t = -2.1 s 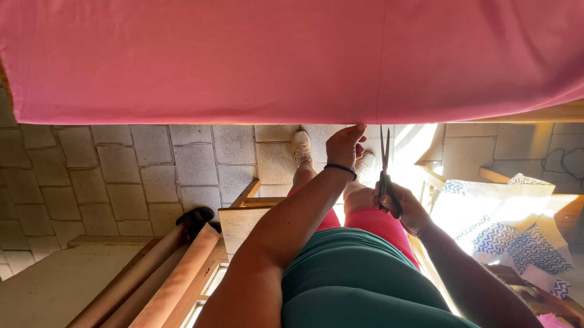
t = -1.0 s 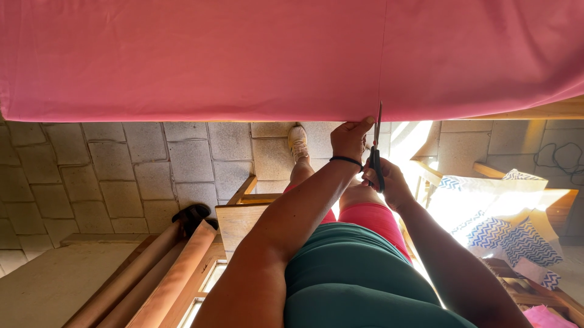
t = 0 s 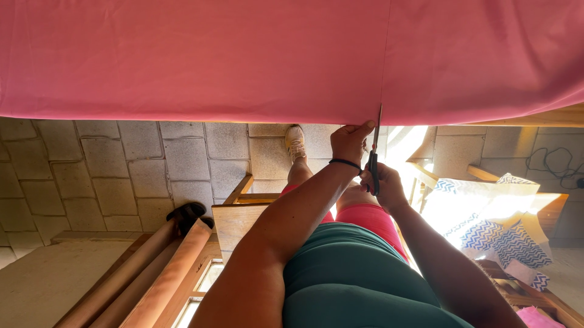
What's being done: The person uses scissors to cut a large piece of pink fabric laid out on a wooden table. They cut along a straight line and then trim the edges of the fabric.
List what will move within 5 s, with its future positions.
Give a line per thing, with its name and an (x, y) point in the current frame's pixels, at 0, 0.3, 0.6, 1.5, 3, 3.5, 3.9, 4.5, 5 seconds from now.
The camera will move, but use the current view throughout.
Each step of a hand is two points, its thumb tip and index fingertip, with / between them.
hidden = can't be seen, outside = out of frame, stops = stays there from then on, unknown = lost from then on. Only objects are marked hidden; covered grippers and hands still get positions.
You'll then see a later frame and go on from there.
black-handled scissors: (373, 153) (377, 146) (377, 143) (380, 132) (384, 114) (386, 106) (385, 105) (384, 102) (388, 95)
large pink fabric: (292, 60) (290, 60) (289, 60) (285, 60) (280, 50) (277, 47) stops
right hand: (357, 172)/(362, 172) (360, 165)/(363, 167) (361, 160)/(364, 163) (363, 149)/(367, 154) (368, 127)/(372, 142) (370, 118)/(374, 137) (369, 117)/(375, 138) (368, 112)/(373, 134) (373, 107)/(377, 129)

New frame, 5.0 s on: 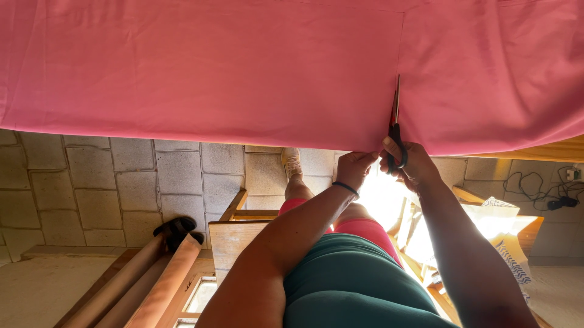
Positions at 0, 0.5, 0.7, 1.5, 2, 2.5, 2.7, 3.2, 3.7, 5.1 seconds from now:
black-handled scissors: (395, 126) (395, 123) (395, 123) (397, 115) (398, 110) (400, 100) (399, 99) (399, 93) (401, 87) (404, 77)
large pink fabric: (292, 72) (291, 72) (291, 72) (290, 71) (288, 69) (291, 61) (295, 55) (305, 39) stops
right hand: (381, 136)/(384, 156) (379, 133)/(388, 154) (380, 133)/(387, 155) (384, 125)/(386, 145) (384, 118)/(389, 142) (382, 110)/(386, 131) (383, 110)/(387, 132) (385, 103)/(386, 125) (387, 97)/(387, 120) (388, 85)/(390, 108)

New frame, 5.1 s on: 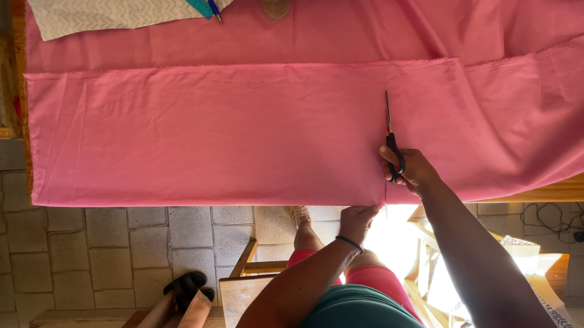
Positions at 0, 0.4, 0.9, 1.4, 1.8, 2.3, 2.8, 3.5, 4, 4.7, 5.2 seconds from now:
black-handled scissors: (391, 137) (391, 132) (391, 128) (390, 128) (400, 132) (429, 108) (431, 82) (429, 77) (425, 78) stops
large pink fabric: (299, 108) (300, 109) (299, 109) (299, 110) (300, 107) (320, 106) (334, 103) (338, 103) stops
left hand: (379, 207)/(374, 220) (379, 207)/(374, 221) (379, 207)/(373, 222) (379, 208)/(373, 223) (390, 235)/(382, 239) (412, 158)/(398, 107) (415, 153)/(392, 106) stops
right hand: (377, 145)/(382, 164) (377, 140)/(382, 160) (377, 136)/(383, 156) (376, 137)/(384, 156) (392, 137)/(397, 157) (437, 128)/(455, 133) (449, 96)/(467, 83) (450, 90)/(468, 73) (446, 93)/(465, 79) (442, 96)/(461, 77) (440, 96)/(459, 78)

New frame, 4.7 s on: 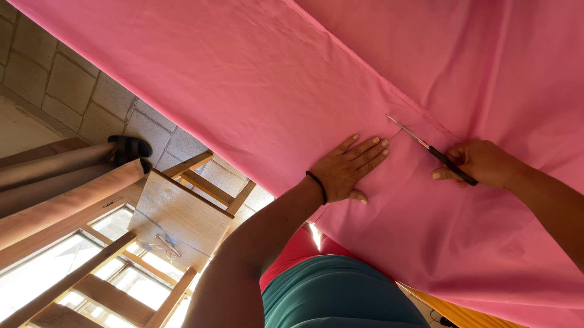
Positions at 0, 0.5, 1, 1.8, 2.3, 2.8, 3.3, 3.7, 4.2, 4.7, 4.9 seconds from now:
black-handled scissors: (432, 149) (431, 149) (426, 144) (417, 137) (415, 132) (409, 128) (404, 122) (399, 118) (392, 113) (386, 107) (385, 106)
right hand: (431, 178)/(461, 177) (430, 176)/(458, 175) (425, 172)/(456, 171) (417, 166)/(444, 165) (413, 161)/(443, 160) (409, 155)/(435, 155) (404, 150)/(428, 150) (398, 146)/(418, 147) (391, 141)/(417, 143) (386, 135)/(409, 137) (385, 133)/(411, 135)

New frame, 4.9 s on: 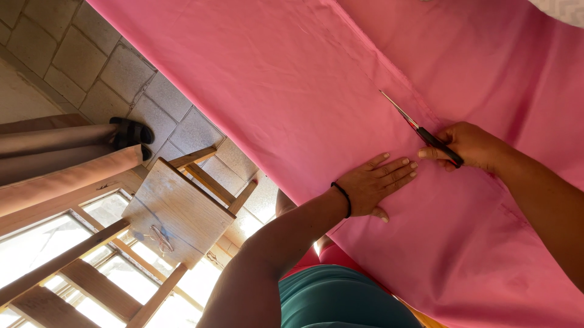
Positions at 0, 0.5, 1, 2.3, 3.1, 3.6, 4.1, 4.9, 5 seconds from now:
black-handled scissors: (420, 130) (415, 124) (410, 119) (398, 103) (388, 90) (384, 84) (380, 80) (370, 68) (371, 67)
large pink fabric: (376, 120) (375, 119) (374, 119) (373, 117) (371, 115) (369, 115) (369, 113) stops
right hand: (417, 156)/(442, 161) (411, 150)/(436, 154) (407, 143)/(429, 149) (395, 127)/(415, 135) (386, 116)/(403, 122) (382, 108)/(396, 117) (378, 103)/(393, 112) (366, 92)/(387, 99) (368, 92)/(387, 99)

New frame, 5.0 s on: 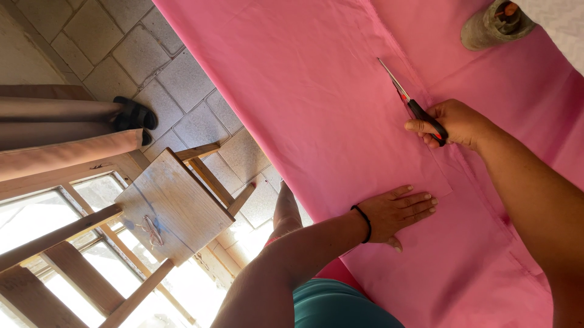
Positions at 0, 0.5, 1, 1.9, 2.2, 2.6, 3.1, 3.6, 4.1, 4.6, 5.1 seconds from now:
black-handled scissors: (412, 104) (407, 96) (409, 96) (404, 92) (401, 88) (402, 89) (395, 77) (393, 74) (389, 68) (386, 61) (386, 58)
large pink fabric: (394, 140) (394, 140) (394, 139) (393, 138) (393, 138) (393, 138) (392, 139) (391, 137) (390, 136) (384, 129) (383, 125)
right hand: (405, 127)/(421, 136) (399, 119)/(418, 130) (403, 120)/(417, 130) (397, 115)/(414, 126) (393, 112)/(413, 122) (393, 112)/(411, 120) (386, 101)/(404, 111) (385, 96)/(404, 109) (381, 91)/(402, 103) (377, 82)/(394, 96) (376, 83)/(398, 94)

